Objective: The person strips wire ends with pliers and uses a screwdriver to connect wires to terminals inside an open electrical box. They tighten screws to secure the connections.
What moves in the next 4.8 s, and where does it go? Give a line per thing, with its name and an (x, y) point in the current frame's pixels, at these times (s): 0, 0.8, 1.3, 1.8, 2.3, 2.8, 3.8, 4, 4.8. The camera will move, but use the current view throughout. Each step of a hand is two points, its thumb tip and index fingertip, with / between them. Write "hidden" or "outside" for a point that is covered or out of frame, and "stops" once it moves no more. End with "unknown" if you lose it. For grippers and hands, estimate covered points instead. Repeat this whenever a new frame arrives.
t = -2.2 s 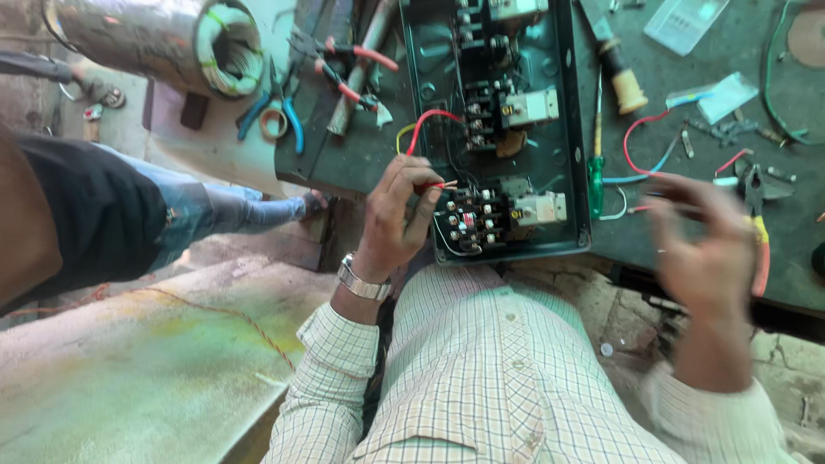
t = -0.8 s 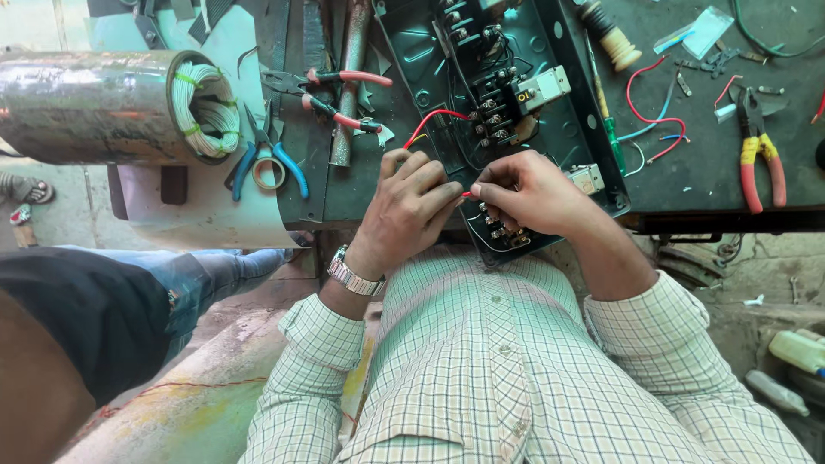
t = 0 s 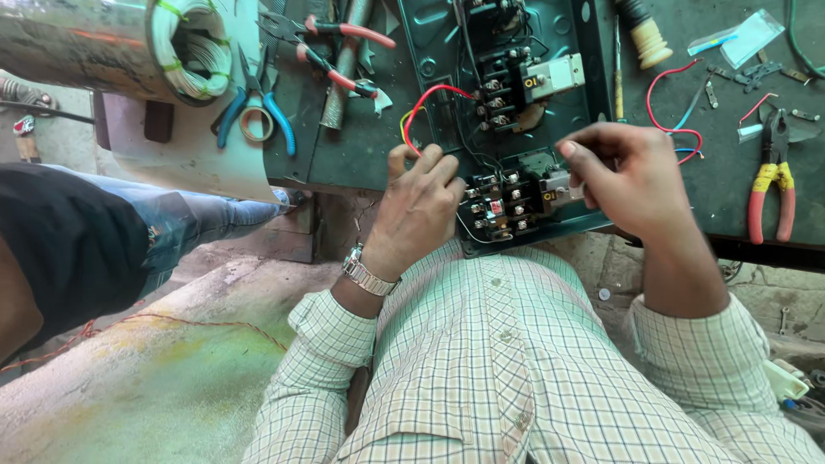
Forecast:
green-handled screwdriver: (619, 97) (619, 97) (619, 97) (619, 97) (619, 97) (619, 97) (619, 97) (619, 97) (746, 141)
left hand: (448, 196)/(451, 198) (460, 198)/(458, 188) (451, 197)/(452, 202) (448, 191)/(450, 193) (442, 187)/(430, 173) (453, 218)/(443, 201) (460, 209)/(457, 201) (453, 214)/(453, 192) (456, 200)/(457, 189)
right hand: (562, 150)/(560, 151) (471, 190)/(469, 172) (550, 157)/(545, 144) (526, 180)/(523, 167) (452, 185)/(447, 163) (440, 187)/(432, 169) (428, 180)/(424, 161) (483, 158)/(474, 142) (815, 144)/(788, 132)

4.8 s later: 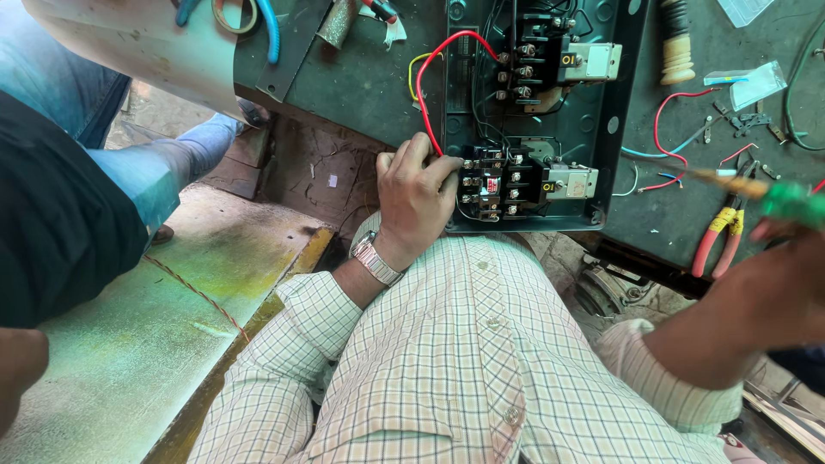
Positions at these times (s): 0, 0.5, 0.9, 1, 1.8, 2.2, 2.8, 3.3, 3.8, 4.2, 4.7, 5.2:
green-handled screwdriver: (763, 193) (544, 181) (527, 184) (526, 183) (538, 182) (532, 180) (540, 180) (525, 183) (521, 178) (521, 178) (510, 184) (512, 194)
right hand: outside/(807, 197) (551, 190)/(606, 159) (502, 192)/(585, 176) (497, 188)/(584, 177) (505, 181)/(599, 174) (496, 177)/(591, 171) (502, 176)/(601, 177) (493, 179)/(590, 175) (513, 187)/(571, 168) (505, 188)/(565, 170) (514, 212)/(525, 184) (539, 246)/(557, 204)

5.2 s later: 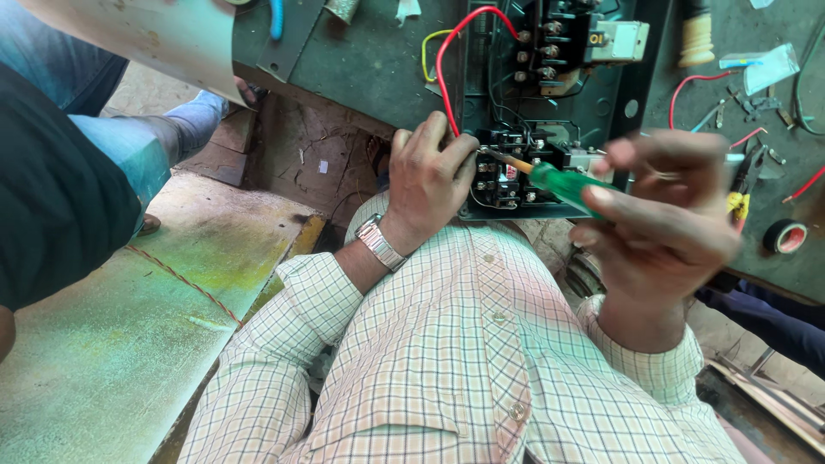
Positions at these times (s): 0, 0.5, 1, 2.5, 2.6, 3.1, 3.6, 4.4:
red wire attached to the electrical box: (440, 53) (441, 55) (439, 53) (435, 53) (431, 51) (424, 41) stops
green-handled screwdriver: (547, 177) (547, 168) (542, 171) (516, 112) (492, 112) (467, 92) (459, 89) (456, 90)
left hand: (472, 157)/(472, 145) (472, 157)/(471, 146) (470, 157)/(470, 145) (472, 151)/(451, 106) (469, 150)/(435, 113) (463, 151)/(433, 142) (462, 148)/(437, 151) (459, 148)/(436, 159)
right hand: (577, 231)/(601, 187) (591, 206)/(612, 167) (569, 217)/(594, 176) (506, 123)/(493, 96) (482, 135)/(482, 96) (468, 120)/(466, 69) (451, 114)/(452, 64) (457, 117)/(454, 69)

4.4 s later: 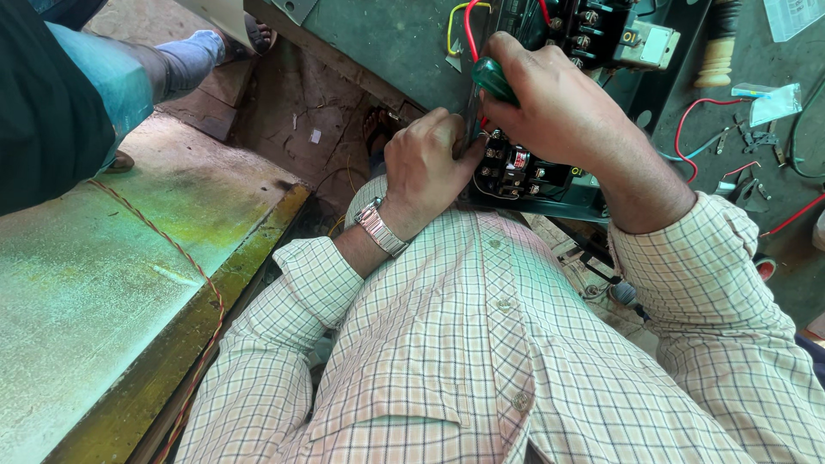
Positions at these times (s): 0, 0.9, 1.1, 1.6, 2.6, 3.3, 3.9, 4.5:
green-handled screwdriver: (494, 79) (494, 81) (490, 85) (494, 85) (490, 97) (494, 98) (505, 97) (509, 103)
left hand: (482, 139)/(457, 146) (478, 139)/(456, 141) (479, 139)/(456, 141) (477, 140)/(456, 137) (480, 139)/(472, 126) (466, 150)/(470, 143) (469, 150)/(471, 149) (468, 153)/(476, 143)
right hand: (488, 107)/(497, 56) (474, 106)/(482, 49) (478, 114)/(483, 52) (487, 112)/(490, 56) (483, 121)/(488, 64) (488, 113)/(490, 55) (486, 110)/(499, 65) (488, 114)/(499, 72)

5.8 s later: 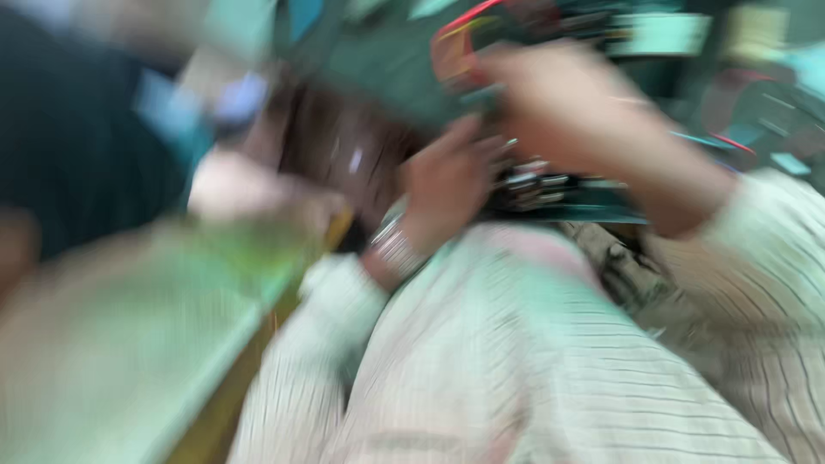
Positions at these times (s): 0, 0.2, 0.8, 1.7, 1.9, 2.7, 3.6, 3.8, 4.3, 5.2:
red wire attached to the electrical box: (441, 35) outside (486, 3) (469, 17) (481, 21) (498, 12) (495, 14) (493, 16) (498, 15) (480, 30)
green-handled screwdriver: (485, 99) (577, 62) (524, 66) (662, 335) (502, 237) (467, 217) (466, 214) (465, 214) (464, 212) (456, 206)
left hand: (489, 150)/(497, 136) (483, 127)/(462, 82) (484, 142)/(505, 118) (485, 133)/(486, 138) (497, 140)/(498, 141) (501, 147)/(498, 144) (494, 152)/(497, 138) (495, 151)/(497, 138) (496, 145)/(497, 138) (491, 153)/(484, 145)
right hand: (489, 125)/(450, 77) (480, 100)/(478, 81) (492, 90)/(507, 67) (594, 264)/(608, 212) (484, 248)/(500, 171) (466, 232)/(488, 163) (463, 226)/(484, 166) (462, 228)/(484, 168) (460, 225)/(486, 166) (447, 219)/(481, 154)

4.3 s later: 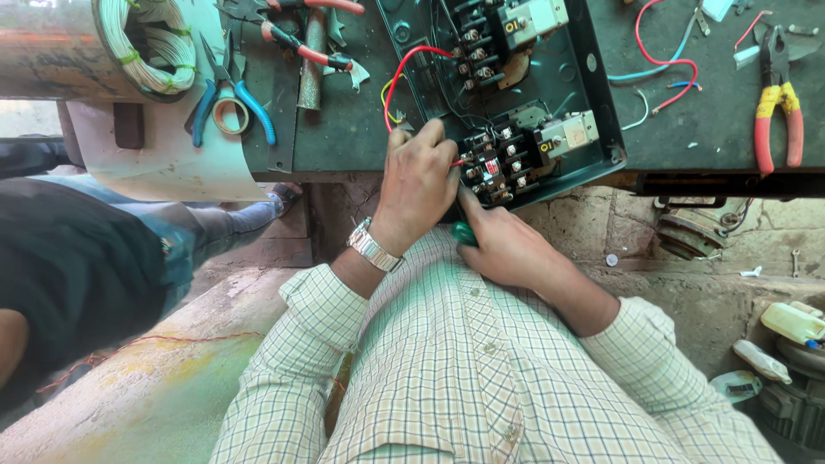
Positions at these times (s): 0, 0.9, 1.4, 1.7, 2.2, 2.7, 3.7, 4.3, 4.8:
red wire attached to the electrical box: (391, 86) (381, 105) (381, 100) (380, 99) (381, 99) (392, 97) (385, 100) (391, 87) (386, 92)
green-handled screwdriver: (465, 235) (459, 232) (453, 233) (452, 233) (453, 232) (455, 229) (459, 229) (463, 229) (595, 157)
right hand: (466, 246)/(465, 187) (456, 247)/(458, 180) (454, 247)/(456, 191) (454, 247)/(457, 191) (456, 246)/(457, 189) (454, 245)/(457, 192) (461, 244)/(456, 180) (461, 246)/(453, 182) (696, 167)/(594, 165)

